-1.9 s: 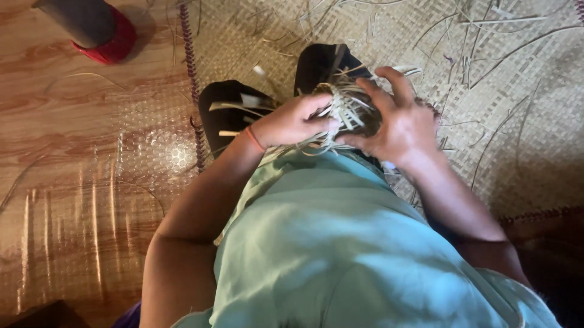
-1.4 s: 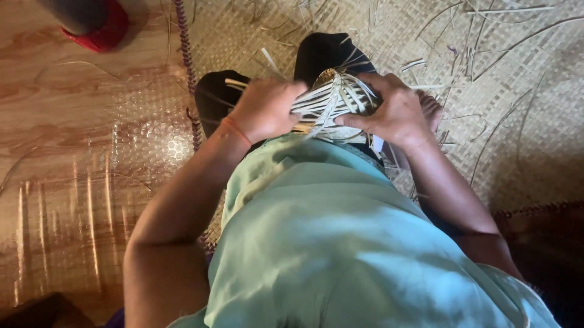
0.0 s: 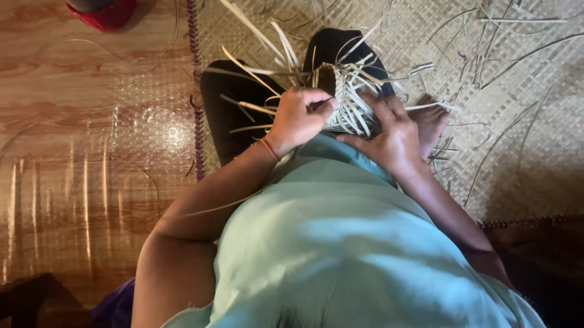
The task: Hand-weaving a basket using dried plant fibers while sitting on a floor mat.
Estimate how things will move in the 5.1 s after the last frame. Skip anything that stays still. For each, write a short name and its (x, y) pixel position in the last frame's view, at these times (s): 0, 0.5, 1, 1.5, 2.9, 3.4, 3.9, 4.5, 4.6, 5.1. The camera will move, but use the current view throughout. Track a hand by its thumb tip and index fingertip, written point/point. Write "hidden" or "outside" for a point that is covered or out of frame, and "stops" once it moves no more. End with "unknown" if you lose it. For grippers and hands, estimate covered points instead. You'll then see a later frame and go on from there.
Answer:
partly woven fiber basket: (347, 98) (338, 98) (335, 101) (335, 104) (340, 108) stops
left hand: (333, 103)/(335, 109) (332, 99)/(330, 106) (324, 99)/(318, 122) (324, 102)/(314, 131) (340, 110)/(335, 126) (338, 116)/(335, 127) (346, 111)/(340, 121) (330, 112)/(329, 130) (331, 111)/(332, 131) (334, 114)/(324, 138)
right hand: (338, 138)/(359, 94) (398, 140)/(387, 130) (359, 140)/(351, 133) (361, 136)/(347, 133) (354, 129)/(350, 129) (356, 133)/(349, 131) (360, 138)/(356, 125) (361, 138)/(350, 134) (359, 137)/(348, 135) (367, 135)/(350, 133)

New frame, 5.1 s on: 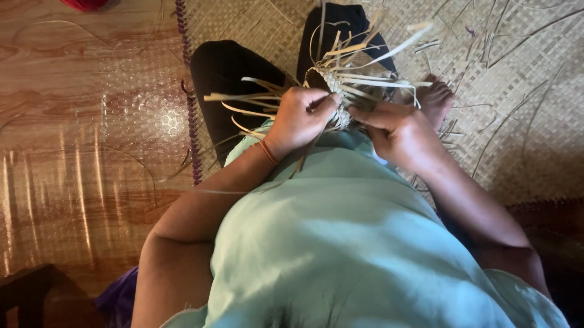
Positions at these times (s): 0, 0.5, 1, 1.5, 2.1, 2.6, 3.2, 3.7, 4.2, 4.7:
partly woven fiber basket: (338, 94) (338, 93) (342, 94) (344, 96) (342, 93) (352, 93) (351, 85) (352, 89) stops
left hand: (334, 98)/(323, 124) (336, 100)/(329, 115) (330, 116)/(329, 124) (337, 119)/(324, 126) (346, 99)/(327, 122) (344, 105)/(345, 103) (368, 166)/(370, 159) (336, 101)/(341, 94) (334, 102)/(340, 99) (341, 108)/(350, 101)
right hand: (369, 119)/(352, 117) (359, 119)/(351, 119) (378, 119)/(360, 121) (367, 122)/(367, 118) (361, 120)/(359, 117) (372, 116)/(369, 110) (371, 108)/(374, 111) (371, 112)/(371, 107) (368, 114)/(369, 108) (361, 120)/(362, 114)

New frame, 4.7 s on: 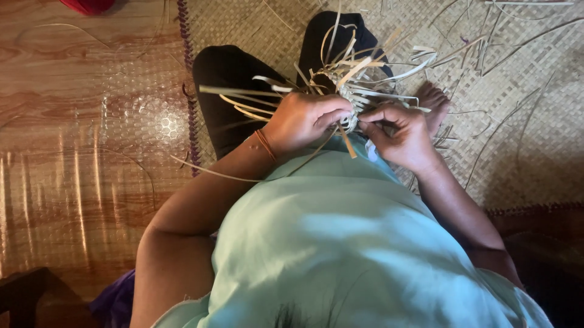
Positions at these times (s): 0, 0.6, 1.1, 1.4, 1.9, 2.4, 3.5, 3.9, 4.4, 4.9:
left hand: (342, 112)/(352, 105) (348, 86)/(350, 104) (344, 113)/(336, 107) (295, 108)/(300, 109) (336, 89)/(340, 93) (322, 122)/(307, 135) (343, 115)/(324, 125) (345, 112)/(329, 120) (331, 115)/(332, 115) (337, 104)/(326, 113)
right hand: (361, 124)/(362, 118) (360, 126)/(361, 121) (361, 124)/(360, 117) (375, 123)/(373, 117) (373, 118)/(372, 113) (369, 120)/(370, 114) (371, 126)/(353, 118) (367, 126)/(360, 122) (365, 131)/(354, 123) (363, 129)/(354, 120)

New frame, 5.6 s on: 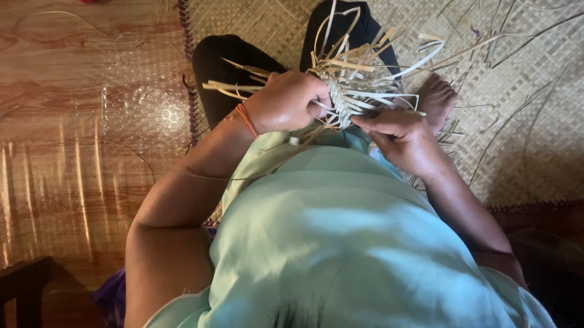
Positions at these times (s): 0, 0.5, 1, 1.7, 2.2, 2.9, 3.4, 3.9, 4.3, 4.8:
partly woven fiber basket: (342, 94) (339, 91) (339, 85) (340, 86) (339, 86) (334, 76) (335, 74) (334, 72) (332, 68) (319, 69)
left hand: (320, 112)/(322, 111) (344, 126)/(324, 128) (339, 113)/(335, 110) (337, 115)/(335, 111) (334, 114)/(334, 115) (327, 80)/(326, 96) (321, 84)/(327, 92) (328, 88)/(327, 87) (312, 78)/(320, 80) (330, 95)/(311, 101)
right hand: (366, 128)/(355, 120) (365, 124)/(354, 119) (360, 128)/(351, 114) (369, 132)/(361, 117) (371, 131)/(360, 126) (410, 140)/(402, 128) (410, 137)/(401, 136) (401, 138)/(394, 137) (395, 150)/(386, 142) (399, 141)/(391, 137)

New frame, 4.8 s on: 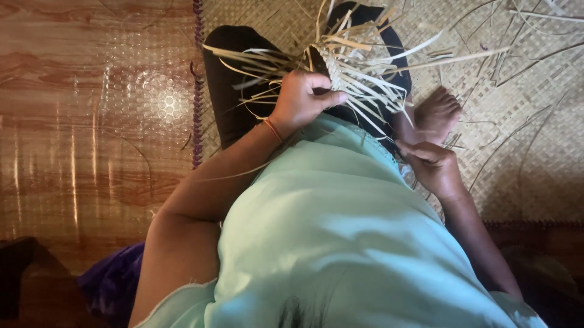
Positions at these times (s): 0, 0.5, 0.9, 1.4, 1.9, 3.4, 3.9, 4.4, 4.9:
partly woven fiber basket: (338, 71) (333, 73) (338, 70) (336, 74) (348, 77) (350, 86) (349, 84) (340, 86) (342, 86)
thin metal weaving needle: (392, 140) (400, 138) (392, 137) (406, 137) (396, 144) hidden hidden hidden hidden
left hand: (347, 97)/(327, 102) (347, 88)/(335, 101) (345, 84)/(326, 105) (341, 81)/(322, 103) (351, 85)/(338, 108) (351, 85)/(326, 118) (354, 96)/(337, 116) (346, 104)/(338, 113) (343, 103)/(337, 112)
right hand: (407, 150)/(400, 145) (409, 148)/(405, 141) (407, 145)/(401, 141) (414, 144)/(410, 140) (426, 165)/(422, 159) (389, 124)/(367, 120) (381, 121)/(364, 118) (370, 123)/(362, 112) (370, 121)/(361, 117)

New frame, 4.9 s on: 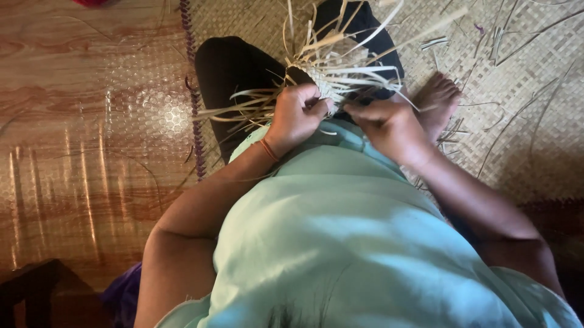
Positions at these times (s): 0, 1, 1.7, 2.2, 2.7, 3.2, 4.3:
partly woven fiber basket: (324, 84) (335, 89) (333, 91) (331, 89) (333, 90) (329, 91) (333, 96)
left hand: (328, 100)/(323, 110) (343, 100)/(333, 116) (337, 96)/(328, 120) (334, 100)/(324, 120) (341, 96)/(326, 117) (328, 88)/(316, 117) (331, 123)/(322, 128)
right hand: (356, 116)/(346, 113) (356, 119)/(353, 110) (369, 120)/(359, 116) (366, 119)/(353, 119) (355, 119)/(351, 116) (358, 121)/(347, 118) (368, 124)/(356, 122)

